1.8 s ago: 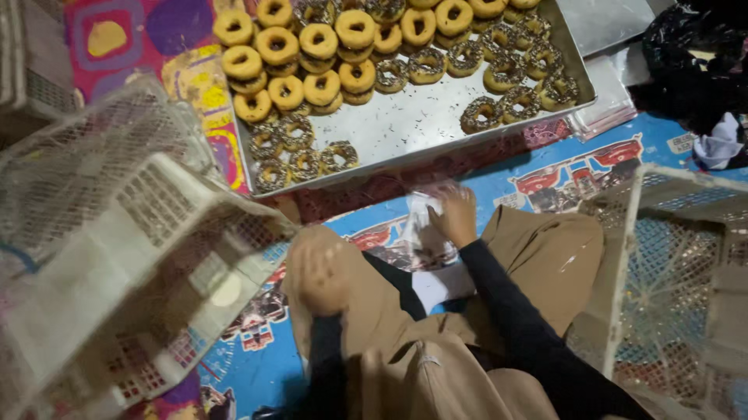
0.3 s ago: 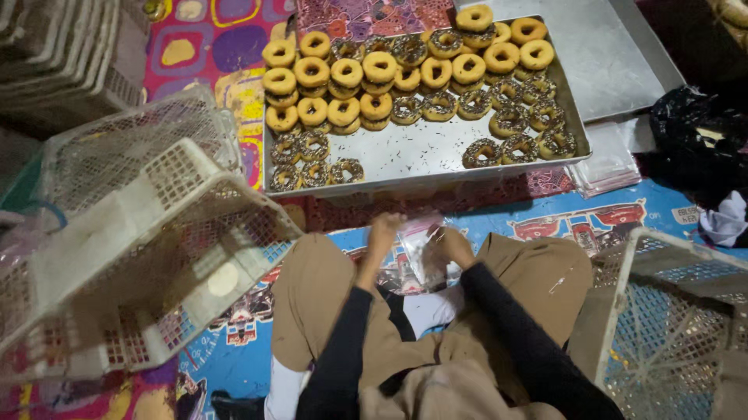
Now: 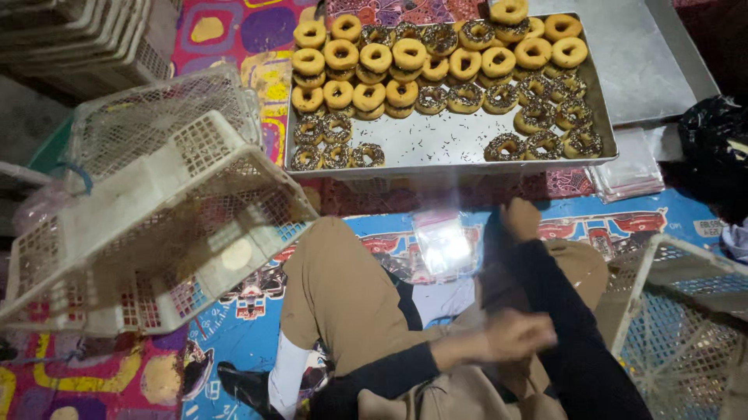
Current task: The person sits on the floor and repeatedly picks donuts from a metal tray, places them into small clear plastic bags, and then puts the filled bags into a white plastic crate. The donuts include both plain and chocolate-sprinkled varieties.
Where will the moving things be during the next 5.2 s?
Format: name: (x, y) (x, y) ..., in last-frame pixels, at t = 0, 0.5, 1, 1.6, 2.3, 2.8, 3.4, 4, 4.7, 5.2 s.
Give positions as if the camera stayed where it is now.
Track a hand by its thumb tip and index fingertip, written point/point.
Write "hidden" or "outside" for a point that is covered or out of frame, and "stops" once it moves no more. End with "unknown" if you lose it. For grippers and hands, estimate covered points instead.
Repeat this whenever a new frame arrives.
chocolate-sprinkled donut: (367, 156) (367, 156) (367, 156) (367, 156) (367, 156) (419, 150) (417, 210) (424, 214) (470, 214) (410, 213)
small clear plastic bag: hidden hidden (430, 242) (462, 237) (340, 219) (347, 208) (417, 211) (431, 217) (468, 217) (415, 217)
left hand: (549, 341)/(537, 338) (480, 349)/(479, 341) (429, 250)/(422, 240) (473, 261)/(480, 248) (323, 207)/(328, 202) (318, 204)/(333, 194) (384, 204)/(397, 179) (420, 222)/(422, 188) (454, 242)/(455, 230) (420, 237)/(421, 227)
right hand: (498, 199)/(511, 201) (443, 232)/(438, 226) (439, 236)/(443, 234) (458, 259)/(453, 237) (402, 155)/(376, 127) (417, 161)/(427, 99) (416, 230)/(471, 177) (455, 224)/(480, 187) (486, 236)/(482, 218) (456, 244)/(454, 240)

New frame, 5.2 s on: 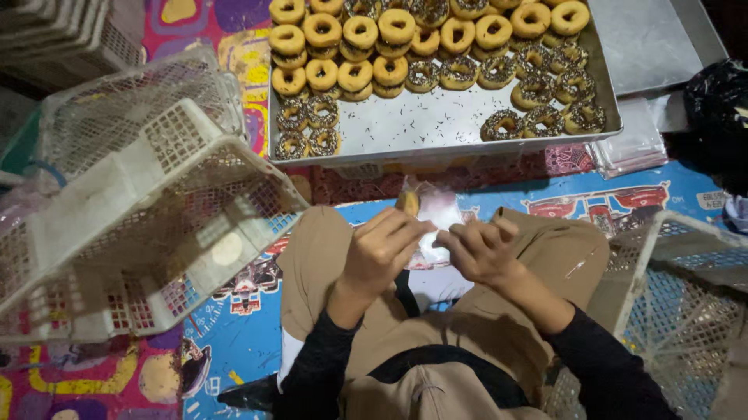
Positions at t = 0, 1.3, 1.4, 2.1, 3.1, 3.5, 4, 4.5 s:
chocolate-sprinkled donut: (408, 203) (388, 207) (387, 206) (384, 212) stops
chocolate-sprinkled donut: (503, 126) (503, 126) (503, 126) (503, 126) (436, 198) (409, 192) (466, 215) (415, 216)
small clear plastic bag: (414, 208) (387, 209) (387, 208) (384, 213) stops
small clear plastic bag: hidden (434, 227) (435, 223) (451, 206) (417, 192) (410, 192) (469, 216) (432, 214)
left hand: (419, 231)/(419, 222) (381, 209)/(372, 200) (391, 212)/(380, 198) (442, 207)/(421, 181) (389, 187)/(401, 169) (407, 202)/(386, 169) (446, 232)/(440, 225) (416, 237)/(417, 227)
right hand: (456, 234)/(454, 230) (444, 227)/(440, 216) (443, 228)/(440, 223) (448, 225)/(453, 191) (439, 222)/(496, 165) (425, 215)/(457, 166) (473, 227)/(468, 193) (461, 244)/(459, 227)

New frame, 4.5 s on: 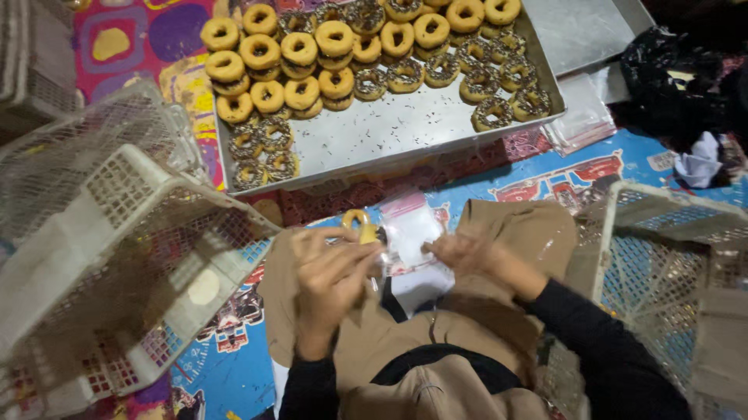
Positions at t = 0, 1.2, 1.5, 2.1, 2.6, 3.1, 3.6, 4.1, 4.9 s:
chocolate-sprinkled donut: (369, 234) (354, 219) stops
chocolate-sprinkled donut: (480, 85) (480, 85) (480, 85) (480, 85) (480, 85) (423, 109) (352, 221) (363, 234) (376, 257)
small clear plastic bag: (374, 243) (352, 220) stops
small clear plastic bag: hidden (408, 230) (398, 224) (434, 210) (339, 234) (341, 226) (356, 210) (375, 231) (387, 255)
left hand: (375, 254)/(374, 245) (348, 219)/(335, 223) (372, 222)/(368, 206) (435, 206)/(427, 191) (312, 219)/(322, 216) (308, 217)/(322, 205) (322, 219)/(329, 190) (355, 229)/(338, 196) (371, 272)/(368, 263)
right hand: (429, 245)/(424, 230) (417, 222)/(412, 216) (409, 228)/(404, 221) (441, 246)/(433, 217) (489, 91)/(483, 59) (442, 121)/(415, 81) (373, 241)/(406, 175) (380, 236)/(378, 194) (425, 228)/(422, 213)

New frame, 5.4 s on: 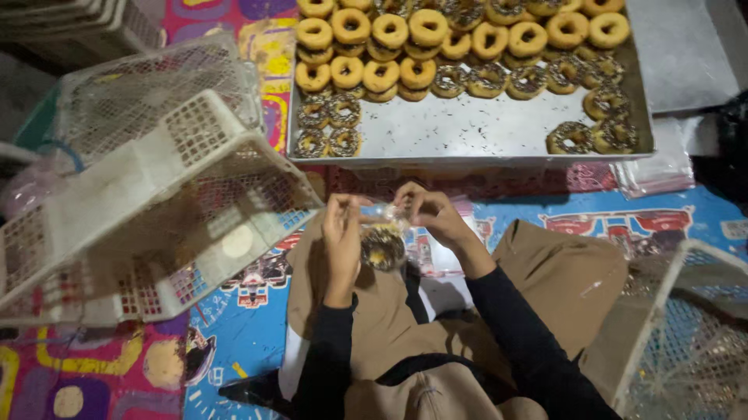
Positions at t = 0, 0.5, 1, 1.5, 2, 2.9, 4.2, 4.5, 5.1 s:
chocolate-sprinkled donut: (382, 247) (368, 214) (400, 207) (459, 213) (733, 321) hidden (643, 260) stops
small clear plastic bag: (382, 237) (369, 214) (399, 208) (462, 210) (743, 322) hidden hidden hidden hidden
white plastic crate: (690, 336) (690, 336) (690, 336) (690, 336) outside outside (692, 338) stops
left hand: (355, 197)/(359, 200) (338, 199)/(339, 203) (386, 209)/(372, 203) (447, 206)/(439, 198) (650, 381)/(665, 368) (539, 299)/(541, 290) (441, 305)/(441, 298) (457, 291)/(444, 285) (435, 230)/(415, 215)
right hand: (409, 220)/(405, 206) (390, 201)/(388, 206) (406, 214)/(415, 219) (459, 216)/(480, 196) (724, 308)/outside (646, 240)/(652, 244) (454, 234)/(449, 226) (454, 239)/(453, 231) (449, 231)/(447, 222)

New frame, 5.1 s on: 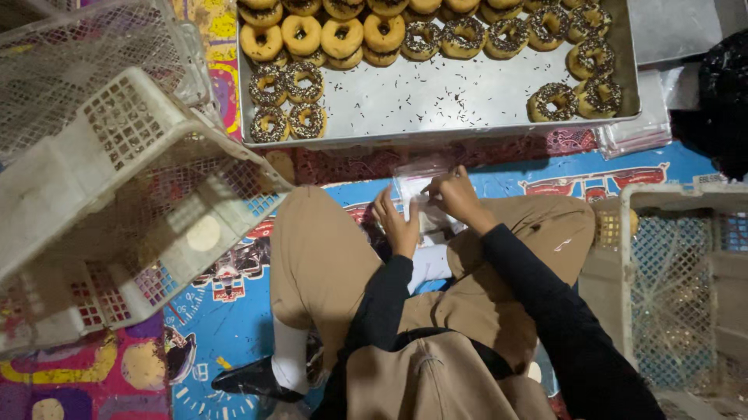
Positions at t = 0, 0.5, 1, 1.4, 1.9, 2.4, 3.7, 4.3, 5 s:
chocolate-sprinkled donut: (552, 103) (552, 103) (552, 103) (505, 72) (408, 183) hidden (352, 217) (368, 178) (365, 190)
small clear plastic bag: (418, 196) (468, 203) (396, 166) (390, 171) (409, 190) (395, 238) (351, 211) (368, 176) (365, 190)
left hand: (418, 203)/(396, 189) (473, 212)/(481, 200) (369, 139)/(379, 137) (339, 164)/(364, 147) (352, 181)/(372, 143) (397, 210)/(399, 187) (321, 214)/(320, 214) (357, 186)/(348, 186) (417, 193)/(411, 186)
right hand: (432, 203)/(429, 194) (471, 215)/(469, 191) (498, 133)/(517, 113) (491, 90)/(540, 38) (406, 210)/(472, 153) (430, 252)/(415, 202) (372, 207)/(381, 217) (419, 192)/(415, 182) (421, 211)/(419, 206)

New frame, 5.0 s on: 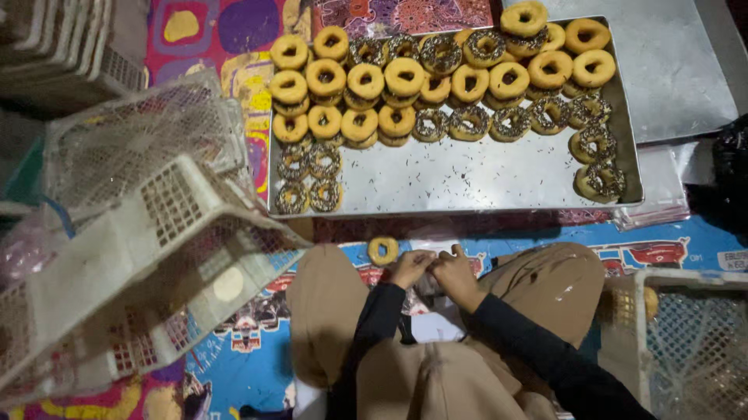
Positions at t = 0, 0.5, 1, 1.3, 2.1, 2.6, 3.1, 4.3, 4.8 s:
chocolate-sprinkled donut: (325, 195) (325, 195) (351, 196) (419, 281) (485, 313) (404, 334) (415, 327) (388, 353) (385, 346)
small clear plastic bag: (428, 271) (361, 267) (333, 264) (399, 256) (478, 327) (413, 371) (413, 346) (385, 342) (382, 334)
left hand: (435, 255)/(429, 247) (330, 250)/(348, 243) (301, 267)/(325, 242) (362, 258)/(383, 231) (467, 334)/(461, 324) (411, 367)/(414, 366) (418, 349)/(414, 343) (354, 312)/(357, 310) (352, 303)/(353, 302)
right hand: (439, 273)/(438, 268) (375, 283)/(361, 254) (367, 217)/(346, 157) (419, 301)/(491, 247) (509, 340)/(501, 311) (485, 270)/(493, 262) (428, 346)/(425, 344) (414, 308)/(406, 297) (401, 303)/(392, 295)

